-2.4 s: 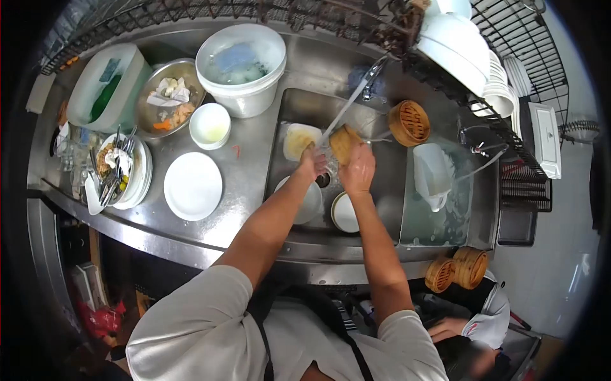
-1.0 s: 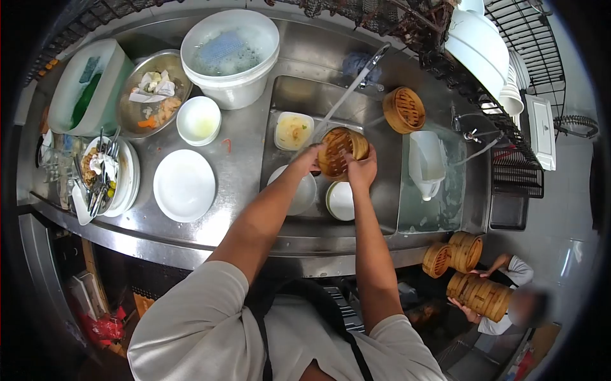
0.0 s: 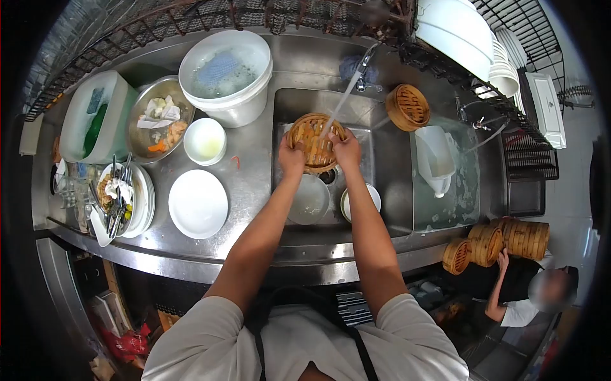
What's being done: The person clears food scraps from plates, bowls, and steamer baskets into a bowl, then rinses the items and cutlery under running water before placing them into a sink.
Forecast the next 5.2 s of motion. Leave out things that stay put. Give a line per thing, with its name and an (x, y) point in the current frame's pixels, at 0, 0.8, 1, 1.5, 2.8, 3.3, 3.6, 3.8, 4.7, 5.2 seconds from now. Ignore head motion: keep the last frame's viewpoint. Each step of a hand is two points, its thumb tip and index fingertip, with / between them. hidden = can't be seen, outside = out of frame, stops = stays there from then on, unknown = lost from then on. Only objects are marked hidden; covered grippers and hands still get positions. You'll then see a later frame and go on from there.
bamboo steamer basket: (316, 142) (316, 125) (325, 124) (320, 122) (420, 105) stops
crumpled white napkin: (127, 192) (127, 192) (127, 192) (127, 192) (127, 192) (127, 192) (127, 192) (124, 197) (128, 140) (128, 140)
left hand: (302, 139)/(293, 130) (318, 143)/(312, 139) (321, 144)/(320, 140) (312, 135)/(307, 128) (296, 164)/(300, 158) (167, 223)/(165, 219) (114, 252)/(110, 249) (92, 223)/(89, 215) (91, 216)/(92, 214) (92, 218)/(94, 215)
right hand: (332, 133)/(340, 132) (338, 124)/(343, 121) (331, 137)/(349, 129) (343, 145)/(361, 133) (430, 111)/(432, 114) (338, 151)/(335, 149) (168, 224)/(164, 211) (115, 206)/(105, 205) (110, 186)/(100, 183) (113, 196)/(104, 196)

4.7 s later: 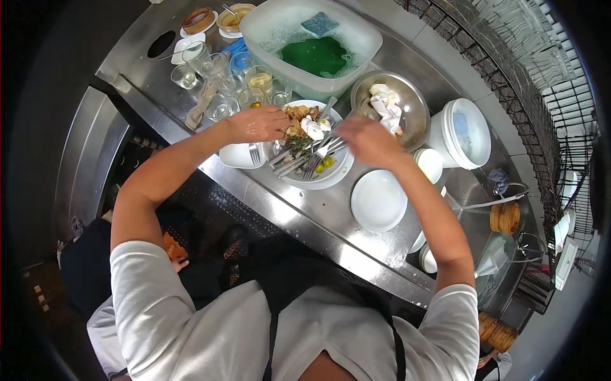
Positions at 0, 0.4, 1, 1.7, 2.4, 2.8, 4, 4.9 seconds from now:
bunch of metal cutlery: (305, 159) (305, 159) (305, 159) (303, 162) (309, 156) (319, 146) (392, 131) (385, 130)
crumpled white napkin: (315, 127) (310, 125) (336, 108) (378, 97) (378, 97) (378, 97) hidden hidden
left hand: (273, 135)/(277, 135) (272, 138)/(281, 138) (276, 147)/(287, 151) (250, 128)/(249, 127) (281, 141)/(276, 147) (279, 131)/(281, 135) (380, 108)/(376, 110) (395, 115)/(393, 123)
right hand: (358, 141)/(344, 126) (336, 145)/(321, 135) (346, 111)/(340, 103) (322, 146)/(314, 137) (337, 144)/(322, 138) (353, 147)/(332, 136) (393, 122)/(393, 128) (394, 125)/(391, 126)

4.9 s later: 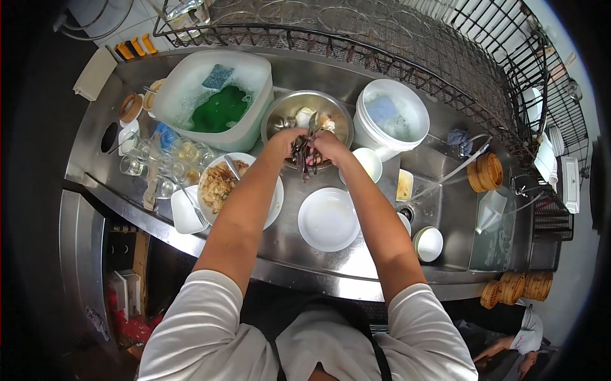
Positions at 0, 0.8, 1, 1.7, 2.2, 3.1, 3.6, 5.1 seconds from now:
bunch of metal cutlery: (305, 150) (296, 140) (297, 137) (284, 136) (262, 144) (177, 166) (179, 167) (430, 191)
left hand: (310, 132)/(310, 141) (304, 136)/(302, 137) (303, 132)/(299, 131) (289, 135)/(295, 123) (271, 147)/(266, 128) (183, 173)/(181, 161) (186, 170)/(184, 155) (433, 198)/(430, 186)
right hand: (309, 143)/(307, 144) (312, 129)/(314, 133) (307, 122)/(306, 128) (313, 117)/(306, 116) (317, 118)/(316, 122) (248, 181)/(247, 177) (240, 181)/(245, 180) (438, 176)/(434, 176)

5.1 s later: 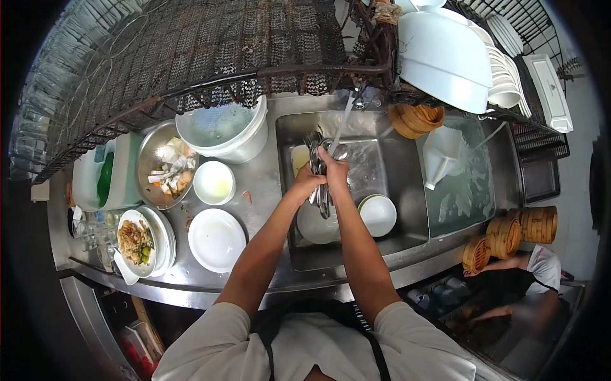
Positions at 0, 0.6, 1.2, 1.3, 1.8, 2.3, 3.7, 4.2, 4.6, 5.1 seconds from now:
bunch of metal cutlery: (319, 171) (326, 178) (318, 183) (317, 173) (323, 146) (327, 179) (331, 181) (325, 176) (327, 176) (322, 185)
left hand: (329, 178)/(325, 162) (337, 185)/(332, 177) (328, 182)/(329, 178) (330, 169)/(333, 168) (344, 155)/(337, 154) (336, 179)/(329, 174) (341, 195)/(335, 192) (339, 179)/(339, 176) (337, 167)/(338, 170) (334, 165)/(336, 171)
right hand: (321, 149)/(322, 149) (336, 150)/(333, 142) (324, 146)/(317, 145) (335, 145)/(327, 142) (341, 155)/(329, 158) (336, 146)/(327, 149) (329, 152)/(326, 152) (326, 136)/(326, 128) (323, 155)/(324, 150) (316, 152)/(316, 151)

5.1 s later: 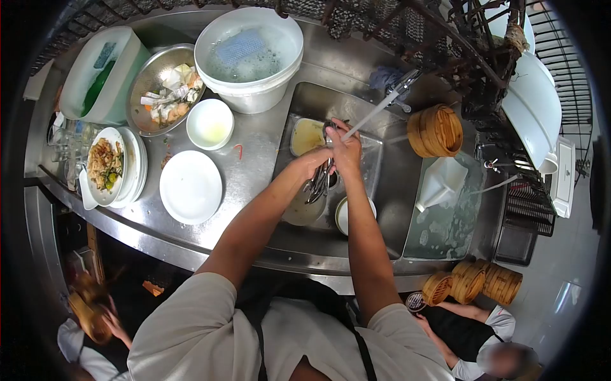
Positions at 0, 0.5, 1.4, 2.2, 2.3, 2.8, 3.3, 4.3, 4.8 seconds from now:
bunch of metal cutlery: (322, 167) (322, 146) (353, 155) (97, 122) (63, 99) (113, 75) (94, 79) hidden hidden
shallow white bowl: (107, 166) (107, 166) (107, 166) (107, 166) (107, 166) (111, 168) (108, 86) (183, 161) (345, 194)
left hand: (342, 151)/(341, 158) (335, 142)/(334, 144) (356, 170)/(353, 156) (112, 133)/(101, 107) (76, 108)/(71, 95) (105, 90)/(105, 82) (135, 91)/(131, 70) (138, 101)/(140, 96) (139, 184)/(142, 176)
right hand: (330, 131)/(329, 130) (355, 148)/(347, 146) (354, 164)/(341, 159) (238, 152)/(239, 149) (163, 167)/(168, 164) (129, 165)/(134, 158) (135, 75)/(141, 66) (288, 178)/(311, 172) (370, 195)/(375, 194)

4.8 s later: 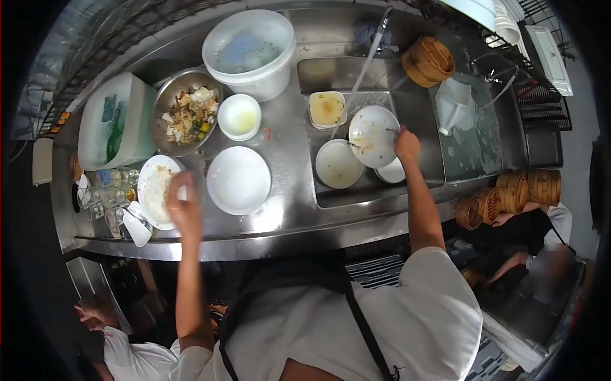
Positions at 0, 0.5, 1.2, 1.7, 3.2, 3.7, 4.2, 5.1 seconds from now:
shallow white bowl: (374, 136) (368, 135) (346, 164) (345, 171) (345, 171) (345, 171) (345, 171) hidden
large white plate: (161, 191) (161, 191) (161, 191) (161, 191) (351, 108) (380, 136) (360, 119) (393, 139)
large white plate: hidden hidden hidden hidden (350, 114) (346, 103) (331, 99) (364, 109)
left hand: (194, 182)/(194, 174) (323, 153)/(319, 154) (335, 147)/(332, 145) (179, 208)/(175, 212) (321, 111)/(323, 106) (322, 118)/(327, 119) (313, 121)/(319, 119) (339, 125)/(349, 123)
right hand: (396, 133)/(400, 132) (382, 130)/(384, 132) (355, 140)/(353, 149) (337, 98)/(331, 101) (376, 90)/(376, 81) (408, 136)/(409, 128) (389, 66)/(385, 67) (414, 138)/(419, 131)

